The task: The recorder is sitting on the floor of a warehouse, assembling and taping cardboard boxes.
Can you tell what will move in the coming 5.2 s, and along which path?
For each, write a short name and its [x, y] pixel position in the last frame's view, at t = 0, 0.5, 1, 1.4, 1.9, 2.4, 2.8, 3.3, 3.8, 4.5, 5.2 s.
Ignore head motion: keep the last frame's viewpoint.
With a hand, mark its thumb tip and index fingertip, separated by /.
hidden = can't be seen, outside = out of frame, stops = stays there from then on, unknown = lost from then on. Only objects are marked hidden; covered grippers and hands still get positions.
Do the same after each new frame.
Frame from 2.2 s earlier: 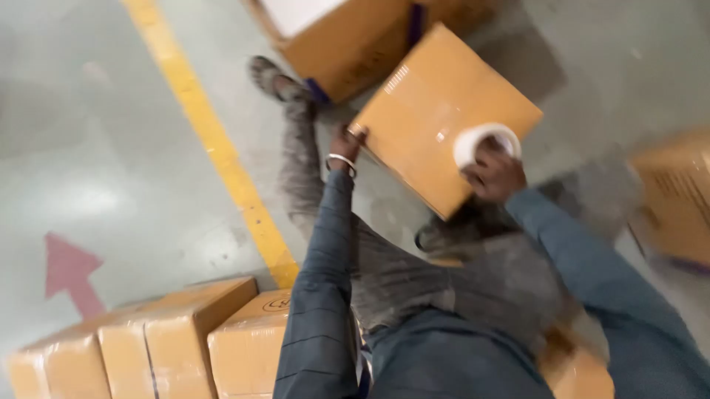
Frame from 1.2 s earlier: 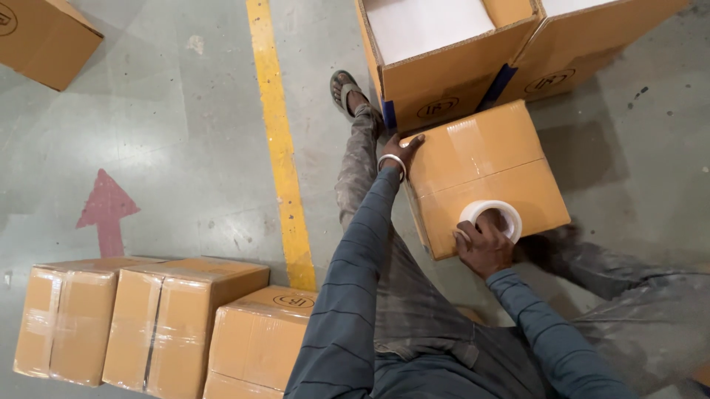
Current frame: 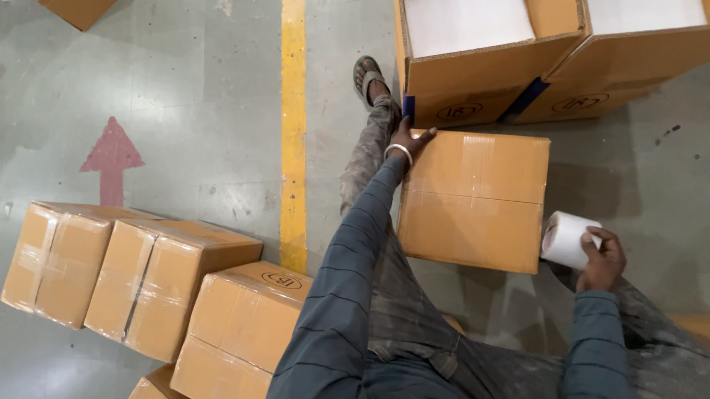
small taped cardboard box: [475, 199] [482, 194] [547, 182] [547, 182] [547, 182] [547, 182] [547, 182] [523, 172] [538, 170] [504, 185] [554, 196]
roll of clear tape: [571, 241] [564, 230] [540, 228] [543, 229] [539, 236] [543, 200] [538, 170] [517, 161] [517, 164] [518, 166] [508, 173]
left hand: [434, 131]/[406, 115] [477, 147]/[457, 122] [547, 228]/[551, 199] [529, 190]/[548, 201] [536, 205]/[541, 204] [536, 170]/[522, 172] [485, 116]/[475, 126] [460, 123]/[449, 135] [460, 126]/[448, 132] [440, 133]/[432, 131] [503, 136]/[478, 147]
right hand: [580, 235]/[586, 230] [592, 237]/[589, 228] [560, 230]/[554, 213] [556, 229]/[549, 209] [556, 230]/[550, 207] [511, 231]/[596, 204] [550, 167]/[552, 147] [524, 153]/[520, 142] [525, 155]/[521, 146] [524, 157]/[521, 147] [518, 180]/[526, 157]

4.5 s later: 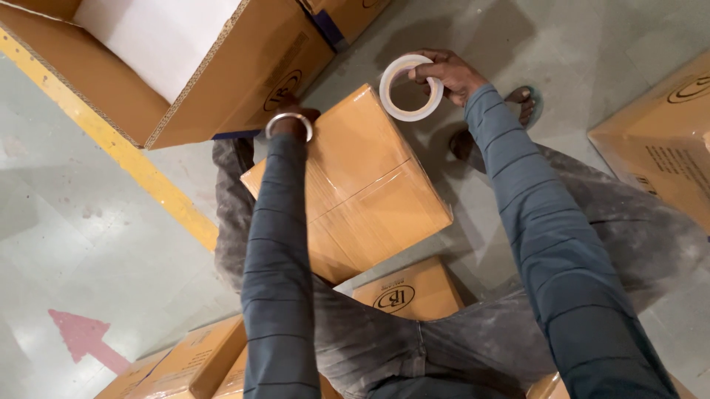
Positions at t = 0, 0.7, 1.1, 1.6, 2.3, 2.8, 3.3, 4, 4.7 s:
small taped cardboard box: [349, 188] [397, 192] [452, 200] [470, 200] [409, 176] [368, 247] [306, 290] [333, 237] [435, 188]
roll of clear tape: [410, 88] [408, 96] [485, 213] [460, 226] [440, 227] [427, 241] [441, 223] [404, 84] [459, 190]
left hand: [312, 91]/[306, 90] [379, 60]/[364, 81] [382, 51]/[371, 83] [390, 44]/[375, 76] [430, 138]/[397, 120] [408, 192]/[401, 160] [286, 162]/[254, 136] [393, 106]/[372, 75] [385, 42]/[361, 59]
right hand: [412, 75]/[406, 62] [422, 99]/[421, 66] [489, 204]/[480, 176] [471, 225]/[460, 192] [442, 215]/[446, 190] [430, 231]/[446, 208] [453, 219]/[450, 210] [414, 73]/[408, 56] [472, 189]/[471, 155]

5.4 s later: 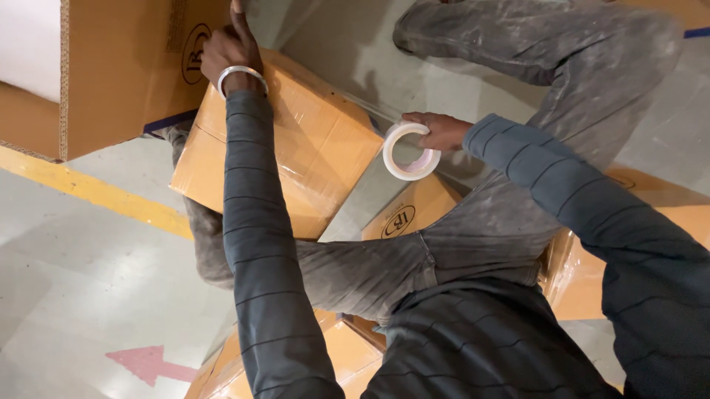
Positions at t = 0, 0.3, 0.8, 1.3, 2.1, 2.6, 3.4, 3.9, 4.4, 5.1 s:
small taped cardboard box: [288, 146] [286, 145] [287, 144] [287, 147] [285, 140] [273, 137] [292, 164] [292, 158] [291, 152] [292, 142]
roll of clear tape: [412, 150] [408, 152] [402, 163] [399, 171] [399, 175] [369, 37] [252, 50] [403, 83] [413, 121] [403, 133]
left hand: [237, 4]/[240, 37] [232, 1]/[239, 37] [235, 5]/[231, 40] [265, 32]/[246, 29] [234, 143]/[170, 127] [240, 183]/[214, 208] [198, 51]/[215, 71] [189, 31]/[219, 58] [192, 19]/[223, 49] [279, 42]/[259, 69]
right hand: [422, 145]/[404, 116] [418, 145]/[397, 121] [411, 156]/[393, 129] [404, 162]/[391, 138] [407, 174]/[412, 141] [378, 22]/[378, 5] [261, 46]/[237, 19] [408, 72]/[390, 47] [422, 114]/[400, 94] [409, 124]/[392, 104]

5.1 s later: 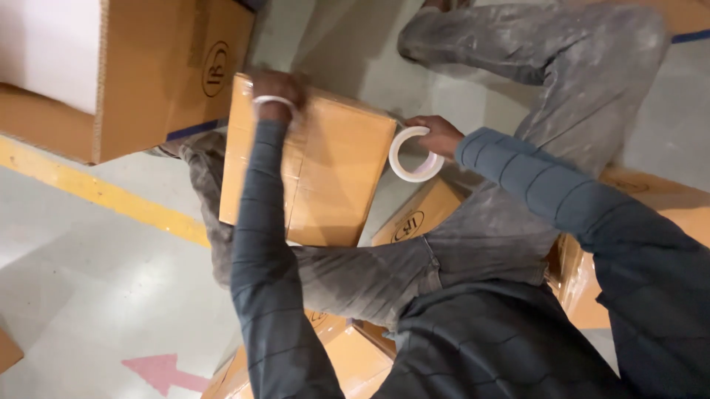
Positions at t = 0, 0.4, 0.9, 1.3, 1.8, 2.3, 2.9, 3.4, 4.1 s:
small taped cardboard box: [311, 164] [294, 161] [291, 157] [303, 168] [305, 181] [296, 174] [295, 167] [300, 166] [280, 165]
roll of clear tape: [416, 154] [415, 154] [401, 118] [275, 57] [272, 81] [397, 119] [400, 133] [401, 148] [401, 151]
left hand: [300, 73]/[280, 98] [404, 140]/[391, 108] [248, 181]/[199, 188] [315, 206]/[297, 222] [210, 84]/[222, 104] [196, 79]/[218, 100] [191, 69]/[216, 92] [218, 63]/[220, 58] [379, 128]/[372, 102]
right hand: [422, 145]/[404, 127] [416, 140]/[417, 125] [409, 108]/[406, 87] [262, 45]/[260, 36] [279, 76]/[260, 51] [404, 111]/[387, 100] [407, 125]/[386, 107] [408, 140]/[391, 118] [406, 142]/[408, 119]

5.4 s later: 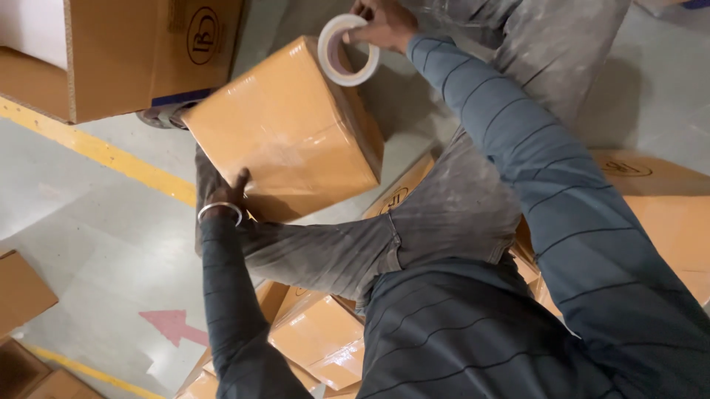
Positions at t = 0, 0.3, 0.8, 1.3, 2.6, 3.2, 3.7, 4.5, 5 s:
small taped cardboard box: [286, 133] [287, 148] [306, 164] [315, 165] [332, 147] [326, 147] [311, 157] [296, 199] [329, 183]
roll of clear tape: [348, 50] [343, 80] [353, 95] [369, 116] [408, 128] hidden hidden [292, 65] [260, 125]
left hand: [243, 170]/[224, 169] [265, 122]/[227, 104] [307, 117]/[281, 107] [313, 104]/[301, 95] [366, 67]/[360, 63] [371, 120]/[352, 93] [378, 144]/[377, 125] [332, 286]/[313, 291] [327, 309]/[307, 314]
right hand: [346, 38]/[356, 20] [344, 73]/[350, 49] [352, 84]/[354, 65] [360, 92]/[366, 84] [388, 99]/[390, 98] unknown

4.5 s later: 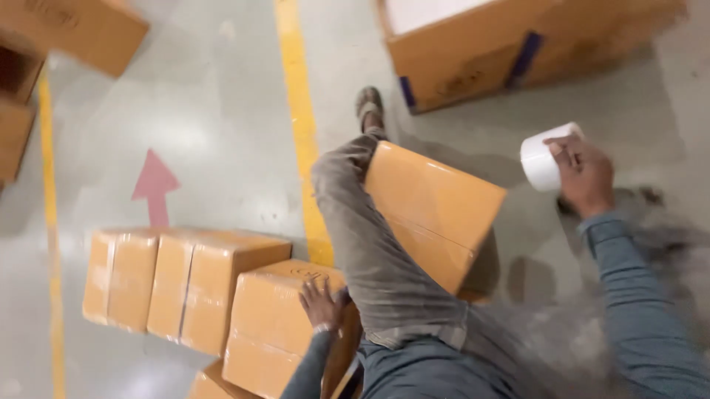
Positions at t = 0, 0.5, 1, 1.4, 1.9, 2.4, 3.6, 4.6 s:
small taped cardboard box: [433, 213] [440, 226] [418, 249] [443, 253] [450, 247] stops
roll of clear tape: [549, 157] [443, 148] [425, 194] [441, 222] [515, 194] [576, 201] [657, 177] [646, 167]
open cardboard box with white lining: [455, 47] [455, 47] [455, 47] [455, 47] [455, 47] outside [436, 73] [444, 89]
left hand: [336, 282]/[319, 269] [323, 293]/[305, 279] [319, 307]/[304, 292] [311, 308]/[297, 292] [315, 211]/[294, 199] [437, 65]/[431, 53] [369, 120]/[379, 111] [411, 162]/[416, 147]
right hand: [553, 146]/[549, 143] [440, 137]/[442, 137] [415, 194]/[416, 193] [436, 211]/[439, 211] [498, 187]/[497, 185] [594, 184]/[589, 183] outside/[701, 169] [707, 166]/[690, 177]

